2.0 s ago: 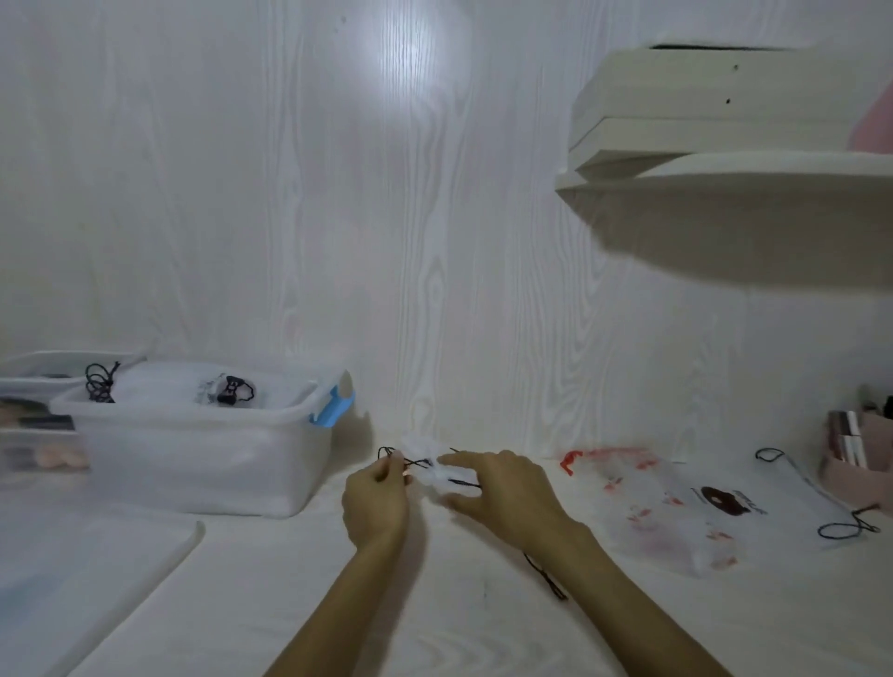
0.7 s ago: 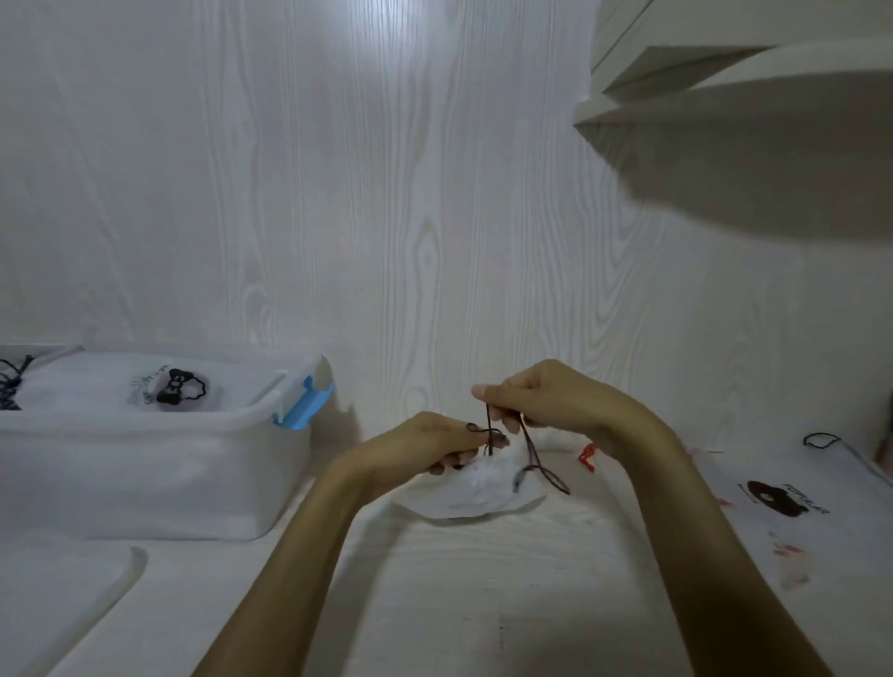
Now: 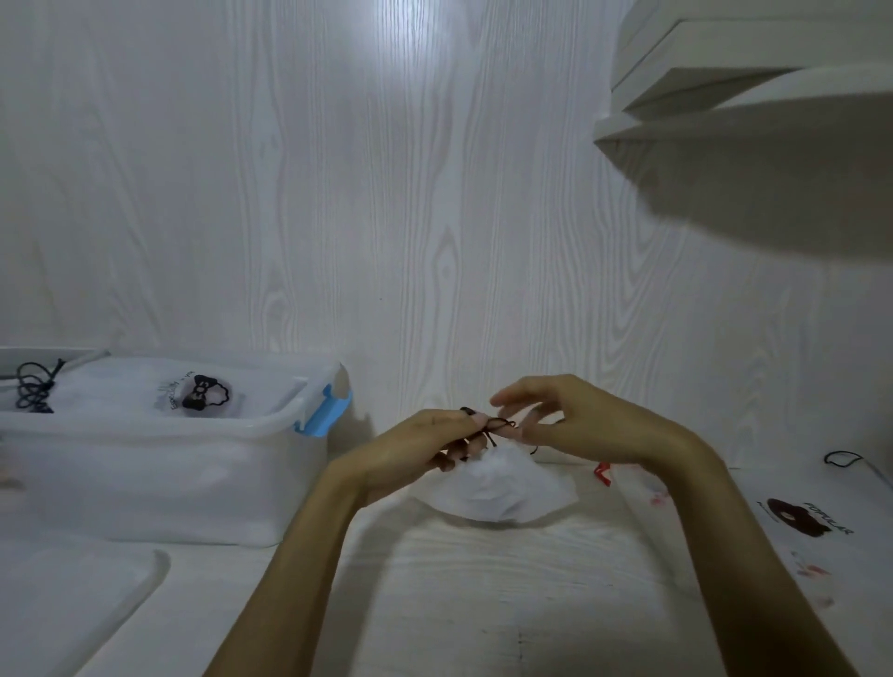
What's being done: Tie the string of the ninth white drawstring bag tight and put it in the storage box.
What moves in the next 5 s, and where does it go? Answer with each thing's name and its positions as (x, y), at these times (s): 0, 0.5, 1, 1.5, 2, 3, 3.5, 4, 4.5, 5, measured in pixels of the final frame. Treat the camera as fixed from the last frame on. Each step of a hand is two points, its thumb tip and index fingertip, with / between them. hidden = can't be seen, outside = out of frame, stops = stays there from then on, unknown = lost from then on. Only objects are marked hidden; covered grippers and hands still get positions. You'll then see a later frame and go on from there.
white bear-print bag with black drawstring: (495, 487) (489, 474) (480, 461) (496, 476) (472, 485) (468, 498) (470, 499) (461, 506) (464, 510) (473, 480)
left hand: (484, 416)/(503, 445) (458, 392)/(495, 407) (431, 379)/(466, 380) (475, 395)/(489, 406) (464, 424)/(479, 409) (465, 394)/(463, 387) (470, 406)/(477, 391) (450, 409)/(455, 397) (463, 416)/(470, 403) (431, 368)/(448, 378)
right hand: (498, 429)/(482, 406) (509, 386)/(502, 398) (498, 367)/(492, 389) (515, 338)/(507, 352) (495, 384)/(484, 371) (479, 388)/(464, 419) (497, 399)/(491, 411) (595, 349)/(608, 381) (471, 430)/(462, 420) (478, 392)/(495, 425)

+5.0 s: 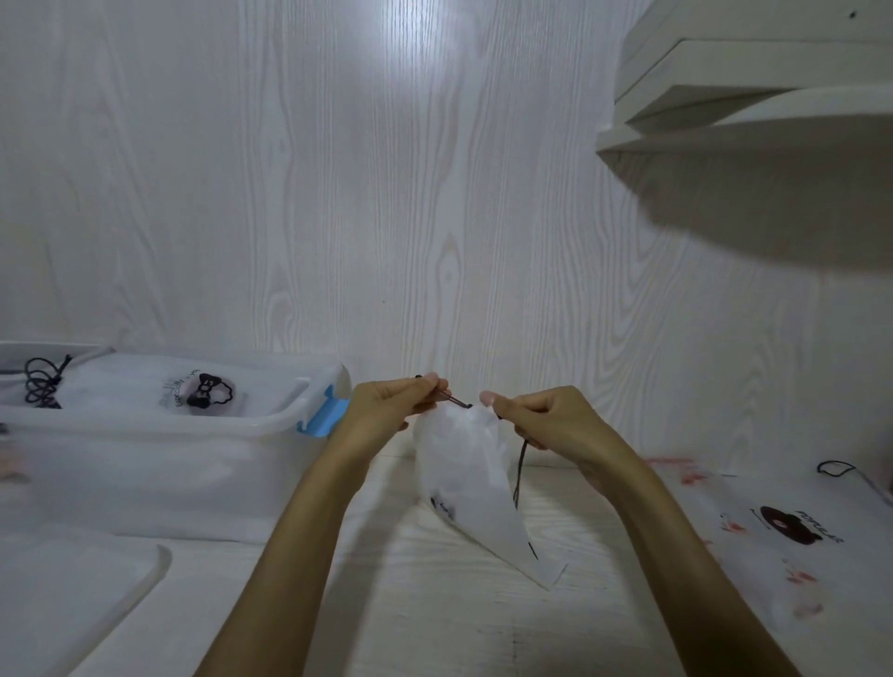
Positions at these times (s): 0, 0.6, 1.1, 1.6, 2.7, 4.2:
white bear-print bag with black drawstring: (472, 482) (453, 504) (486, 506) (495, 508) (509, 518) (488, 504)
left hand: (433, 371)/(449, 381) (419, 382)/(424, 388) (454, 380)/(478, 396) (479, 399)/(487, 424) (485, 415)/(508, 431) (465, 401)/(471, 398)
right hand: (479, 396)/(495, 428) (462, 440)/(468, 449) (491, 420)/(483, 439) (491, 400)/(470, 403) (482, 434)/(466, 412) (461, 434)/(487, 464)

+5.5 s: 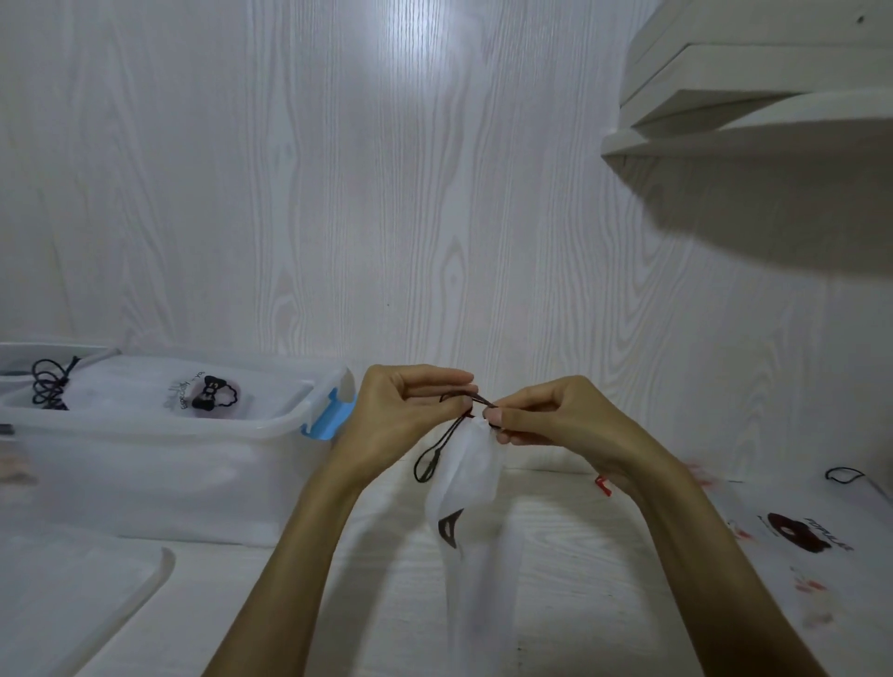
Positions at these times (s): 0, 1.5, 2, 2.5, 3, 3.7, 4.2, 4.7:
white bear-print bag with black drawstring: (472, 530) (448, 569) (446, 597) (441, 601) (441, 573) (437, 578) (460, 561) (404, 455)
left hand: (470, 401)/(474, 377) (462, 439)/(463, 435) (460, 486)/(460, 478) (456, 497)/(466, 489) (394, 507)/(399, 514) (354, 471)/(390, 494) (457, 531)/(446, 493) (290, 420)/(313, 404)
right hand: (486, 414)/(480, 413) (469, 443)/(461, 450) (469, 489)/(458, 499) (481, 504)/(470, 511) (494, 545)/(494, 547) (483, 537)/(467, 557) (518, 540)/(502, 543) (427, 504)/(415, 530)

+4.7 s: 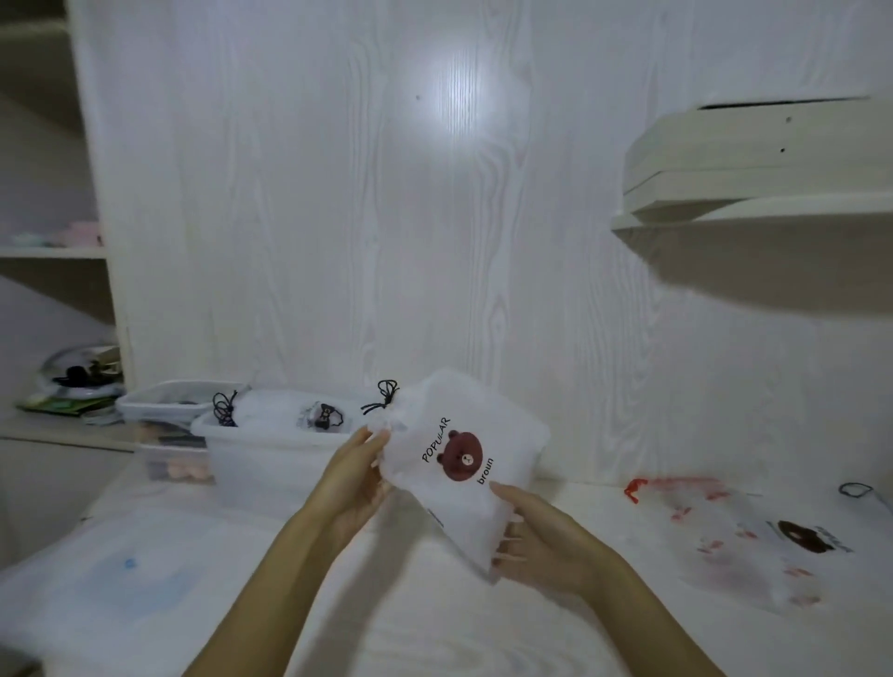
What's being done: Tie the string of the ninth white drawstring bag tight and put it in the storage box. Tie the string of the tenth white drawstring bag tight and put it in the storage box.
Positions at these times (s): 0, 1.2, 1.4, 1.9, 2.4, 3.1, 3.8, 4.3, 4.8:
white bear-print bag with black drawstring: (463, 461) (326, 418) (326, 418) (321, 410) stops
translucent red-patterned bag with red drawstring: (719, 539) (719, 539) (719, 539) (719, 539) (674, 529) (596, 575) (552, 525) (553, 515) (544, 517)
left hand: (392, 431)/(406, 421) (278, 426)/(280, 426) (281, 428)/(281, 426) (475, 454)/(486, 448) (681, 542)/(648, 555) (594, 520)/(582, 522) (526, 482)/(520, 489) (546, 565)/(508, 545) (484, 528)/(501, 538)
right hand: (484, 492)/(475, 513) (373, 433)/(376, 419) (369, 427)/(376, 424) (583, 503)/(566, 497) (727, 539)/(702, 535) (625, 564)/(610, 546) (583, 546)/(572, 522) (639, 540)/(637, 540) (613, 557)/(610, 554)

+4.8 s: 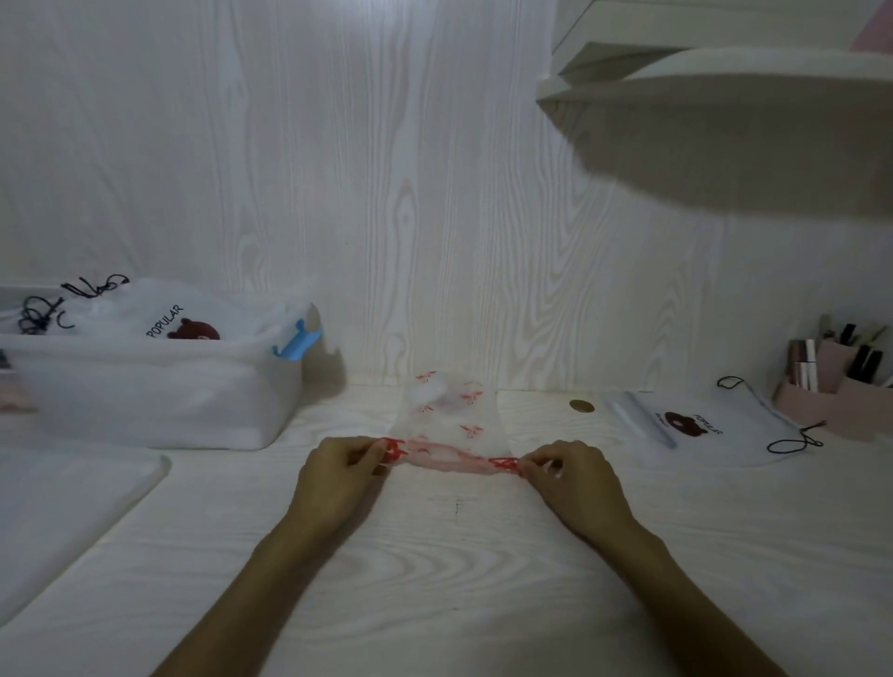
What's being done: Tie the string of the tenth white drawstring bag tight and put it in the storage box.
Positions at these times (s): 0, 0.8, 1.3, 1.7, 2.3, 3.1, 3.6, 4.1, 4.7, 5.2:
translucent red-patterned bag with red drawstring: (449, 423) (448, 417) (445, 407) (449, 408) (451, 416) (449, 420) (432, 364) (424, 388) (456, 398) (439, 386)
left hand: (385, 440)/(403, 448) (399, 454)/(405, 437) (285, 421)/(289, 420) (378, 437)/(373, 408) (410, 438)/(408, 451) (393, 428)/(414, 473) (365, 329)/(382, 327) (385, 316)/(394, 316) (478, 362)/(490, 373) (435, 332)/(454, 349)
right hand: (518, 457)/(516, 455) (506, 452)/(506, 435) (594, 442)/(592, 436) (547, 458)/(543, 423) (470, 441)/(481, 435) (455, 458)/(449, 438) (449, 338)/(447, 339) (450, 370)/(456, 375) (432, 294)/(438, 328) (445, 354)/(428, 345)

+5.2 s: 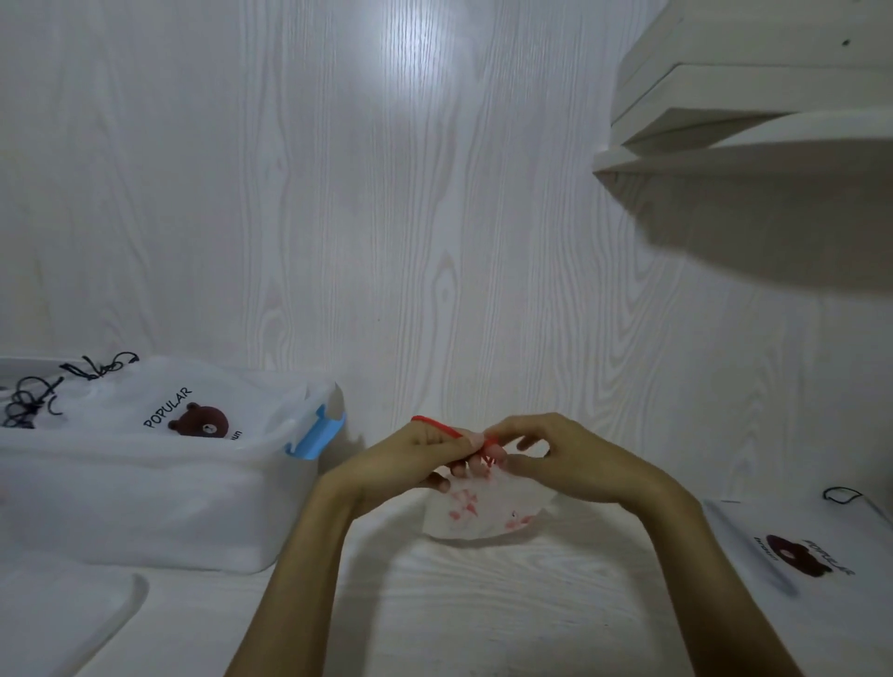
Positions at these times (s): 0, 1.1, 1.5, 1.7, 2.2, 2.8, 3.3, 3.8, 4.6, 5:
translucent red-patterned bag with red drawstring: (486, 505) (479, 500) (480, 501) (478, 502) (469, 496) (465, 495) (479, 530) (471, 537) (485, 509) (482, 511)
left hand: (481, 435)/(503, 455) (454, 441)/(460, 425) (461, 428)/(460, 411) (458, 433)/(459, 413) (452, 416)/(459, 409) (403, 389)/(428, 403) (431, 402)/(452, 420) (428, 408)/(447, 437) (463, 429)/(464, 459) (481, 439)/(493, 458)
right hand: (493, 461)/(471, 446) (469, 455)/(462, 456) (460, 428)/(450, 451) (463, 436)/(453, 450) (521, 386)/(526, 409) (512, 401)/(528, 430) (501, 424)/(489, 430) (454, 506)/(456, 514) (471, 419)/(459, 423) (453, 416)/(450, 421)

